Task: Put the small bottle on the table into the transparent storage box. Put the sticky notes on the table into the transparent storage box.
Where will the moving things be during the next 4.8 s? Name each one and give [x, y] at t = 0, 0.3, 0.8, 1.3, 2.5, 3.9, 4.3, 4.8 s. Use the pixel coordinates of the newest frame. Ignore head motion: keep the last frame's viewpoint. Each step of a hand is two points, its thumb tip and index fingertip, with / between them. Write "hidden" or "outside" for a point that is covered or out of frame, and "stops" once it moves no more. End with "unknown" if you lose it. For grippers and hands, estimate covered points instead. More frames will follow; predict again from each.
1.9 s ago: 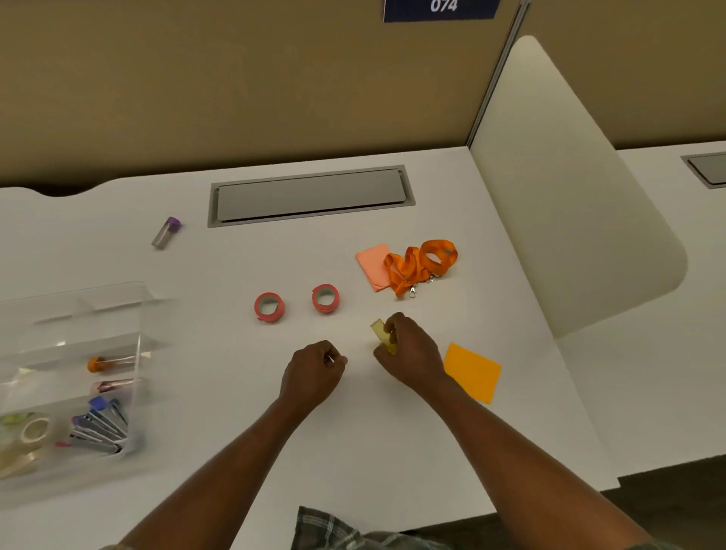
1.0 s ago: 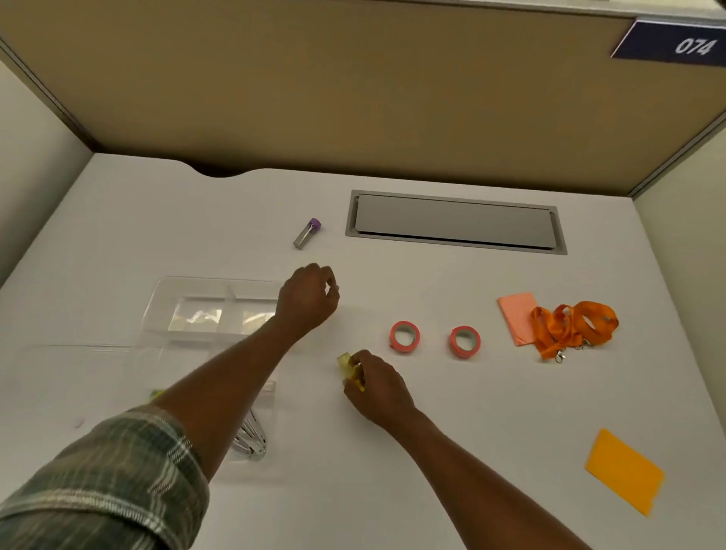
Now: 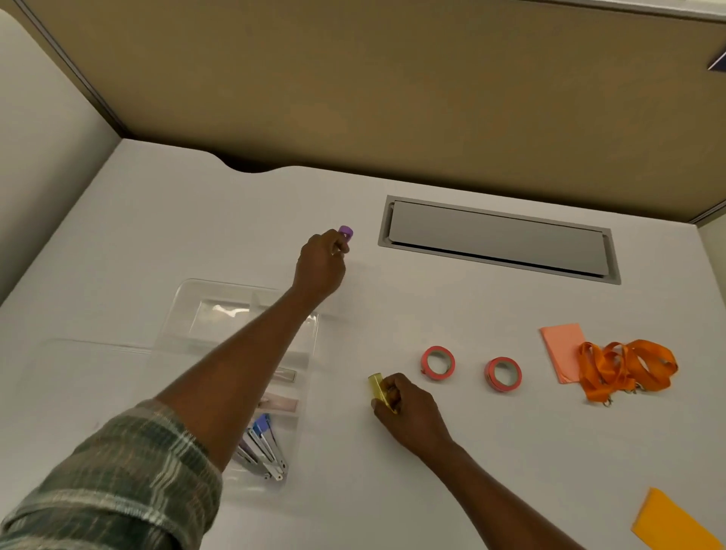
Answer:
small yellow bottle: [381, 391] [378, 397] [340, 423] [254, 398] [308, 491] stops
small bottle with purple cap: [341, 238] [294, 299] [213, 432] [238, 402] [293, 487] stops
transparent storage box: [236, 376] [236, 376] [236, 376] [236, 376] [303, 399] [284, 425] stops
red tape roll: [438, 363] [438, 363] [438, 363] [438, 363] [438, 363] [438, 363] [438, 363] [444, 394]
red tape roll: [503, 374] [503, 374] [503, 374] [503, 374] [503, 374] [503, 374] [503, 374] [515, 392]
left hand: [332, 256]/[341, 252] [293, 314]/[286, 276] [222, 426]/[200, 414] [246, 395]/[233, 394] [196, 421]/[189, 414] [377, 420]/[362, 377] [454, 433]/[445, 397] [458, 440]/[456, 427]
right hand: [375, 402]/[383, 393] [379, 405]/[381, 376] [339, 408]/[353, 392] [284, 383]/[282, 375] [328, 479]/[331, 475] [448, 483]/[456, 474] [503, 441]/[509, 401] [510, 430]/[500, 406]

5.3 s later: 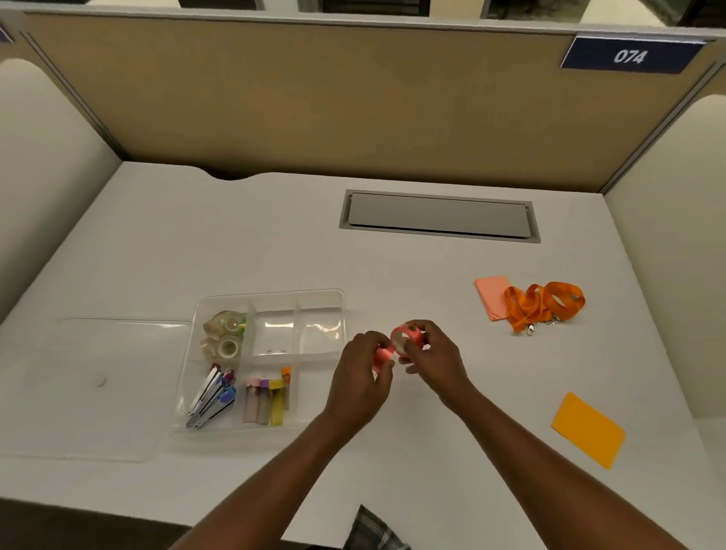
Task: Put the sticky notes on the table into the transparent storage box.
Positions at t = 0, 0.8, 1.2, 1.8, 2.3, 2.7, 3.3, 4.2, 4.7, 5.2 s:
red tape roll: [382, 357] [259, 334] [262, 339] [261, 345] stops
red tape roll: [406, 338] [268, 317] [269, 324] [278, 325] stops
yellow-orange sticky note pad: [589, 430] [589, 430] [589, 430] [589, 430] [589, 430] [564, 423] [497, 387] [436, 378] [427, 385] [435, 388]
pink sticky notes: [492, 297] [492, 297] [492, 297] [492, 297] [492, 297] [492, 297] [492, 297] [492, 297] [489, 294] [479, 310]
orange lanyard with metal clip: [524, 307] [524, 307] [524, 307] [524, 307] [524, 307] [524, 307] [524, 307] [482, 380] stops
left hand: [389, 360]/[391, 348] [272, 364]/[273, 345] [276, 367]/[274, 350] [392, 374]/[390, 364] [482, 418]/[479, 408] [505, 427]/[500, 417] [499, 393]/[486, 387] [432, 381]/[420, 373] [424, 389]/[412, 382] [430, 393]/[420, 385]
right hand: [404, 337]/[408, 325] [273, 324]/[264, 317] [269, 329]/[268, 324] [409, 361]/[408, 348] [551, 423]/[576, 395] [552, 432]/[582, 405] [494, 374]/[490, 372] [474, 363]/[468, 357] [483, 303]/[514, 294] [488, 319]/[509, 311]

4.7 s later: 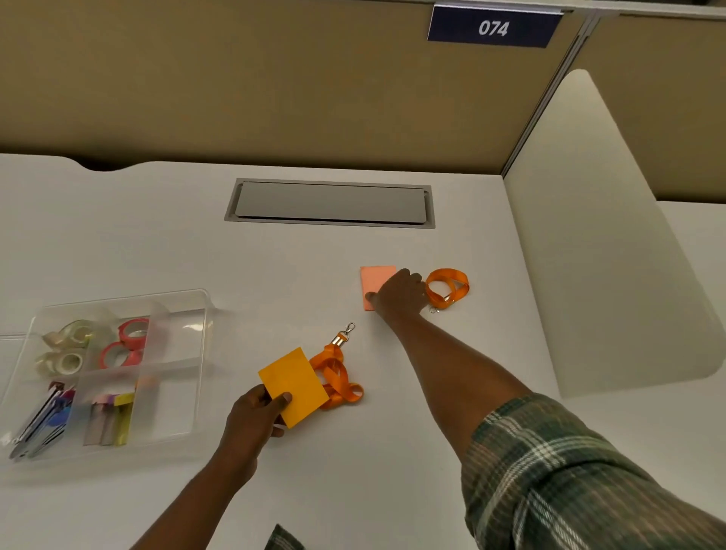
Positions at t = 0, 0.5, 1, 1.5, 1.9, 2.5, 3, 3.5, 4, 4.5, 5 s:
yellow-orange sticky note pad: [294, 387] [297, 391] [288, 400] [286, 372] [302, 330] [265, 359] [242, 377] [263, 382] [257, 382] [160, 329] [172, 336]
pink sticky notes: [377, 285] [367, 302] [367, 306] [365, 297] [356, 310] [295, 355] [273, 396] [276, 367] [281, 357] hidden hidden
left hand: [287, 393]/[280, 385] [289, 396]/[283, 389] [281, 404]/[276, 397] [277, 383]/[277, 378] [295, 344]/[300, 343] [258, 364]/[256, 355] [229, 377]/[232, 366] [248, 388]/[247, 371] [235, 388]/[237, 384] [149, 333]/[151, 328] [166, 340]/[158, 320]
right hand: [367, 294]/[401, 283] [373, 311]/[397, 301] [365, 322]/[376, 280] [380, 285]/[386, 294] [367, 328]/[368, 325] [294, 366]/[291, 362] [302, 359]/[289, 367] [281, 387]/[279, 373] [274, 380]/[280, 369] [171, 410]/[194, 372] [204, 393]/[222, 355]

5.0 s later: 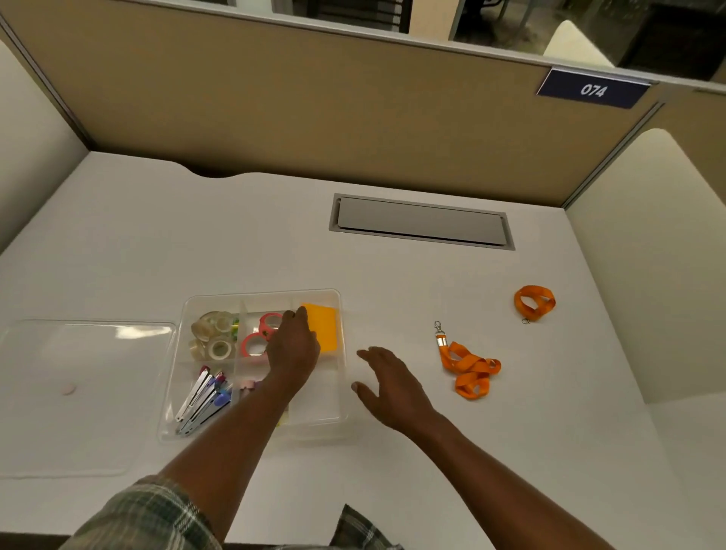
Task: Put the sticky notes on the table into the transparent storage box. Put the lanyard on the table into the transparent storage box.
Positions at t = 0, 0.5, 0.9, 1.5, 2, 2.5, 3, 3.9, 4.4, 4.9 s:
orange lanyard with metal clip: [468, 369] [455, 360] [497, 351] [613, 179] [533, 292] [543, 300] [463, 260] [402, 318] [338, 359] [328, 393]
left hand: [312, 332]/[302, 313] [389, 346]/[382, 331] [485, 315]/[486, 300] [610, 70]/[583, 101] [533, 186]/[510, 187] [483, 156]/[524, 202] [476, 271]/[466, 266] [387, 290]/[377, 297] [329, 331]/[323, 325] [326, 367]/[330, 366]
right hand: [363, 379]/[370, 348] [456, 385]/[463, 378] [502, 295]/[496, 299] [526, 260]/[513, 270] [535, 190]/[489, 230] [503, 166]/[496, 223] [460, 236]/[466, 261] [395, 284]/[385, 324] [335, 333]/[336, 340] [334, 369]/[337, 356]

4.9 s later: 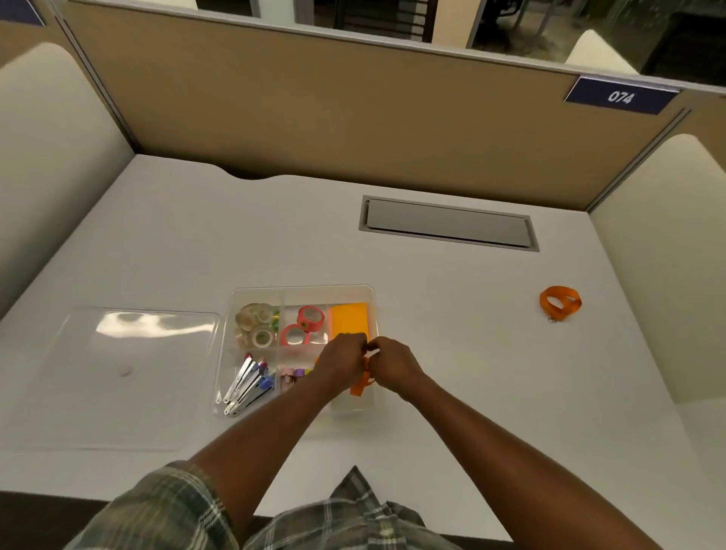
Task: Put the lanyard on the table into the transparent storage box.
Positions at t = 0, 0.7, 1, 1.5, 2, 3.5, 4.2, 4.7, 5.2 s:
orange lanyard with metal clip: [559, 302] [559, 302] [559, 302] [559, 302] [528, 305] [460, 252] [508, 236] [523, 307] [505, 294]
left hand: [360, 353]/[363, 352] [409, 340]/[401, 328] [455, 369]/[449, 339] [456, 387]/[447, 346] [488, 355]/[470, 332] [463, 221]/[473, 214] [511, 204]/[515, 185] [557, 271]/[557, 301] [483, 264]/[477, 274]
right hand: [369, 355]/[370, 344] [417, 338]/[410, 339] [483, 345]/[481, 346] [553, 329]/[548, 312] [537, 294]/[542, 289] [475, 231]/[460, 228] [534, 278]/[509, 285] [572, 232]/[552, 217] [534, 305]/[508, 325]

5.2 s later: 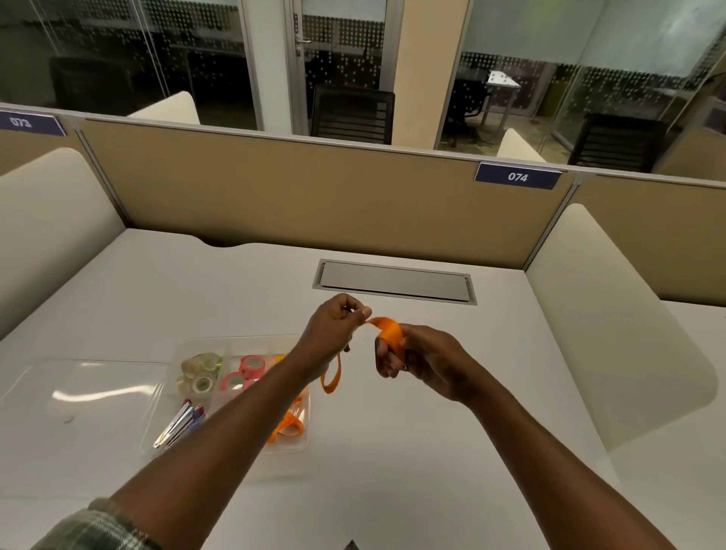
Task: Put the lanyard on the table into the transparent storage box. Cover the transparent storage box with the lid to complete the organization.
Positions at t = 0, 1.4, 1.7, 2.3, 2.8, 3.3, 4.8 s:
transparent storage box: [230, 394] [230, 394] [230, 394] [242, 397] [251, 399] [298, 403] [332, 404]
transparent box lid: [70, 423] [70, 423] [70, 423] [70, 423] [97, 427] [149, 394] [341, 396]
orange lanyard with metal clip: [383, 331] [274, 397] [278, 408] [284, 416] stops
left hand: [367, 308]/[366, 317] [272, 384]/[277, 382] [273, 405]/[274, 409] [133, 393]/[136, 397] [133, 441]/[130, 440] [159, 399]/[163, 387] [258, 391]/[256, 379]
right hand: [396, 337]/[376, 354] [277, 390]/[282, 393] [283, 405]/[290, 410] [301, 394]/[314, 386] [313, 401]/[319, 400] [364, 409]/[367, 409] [412, 400]/[407, 407]

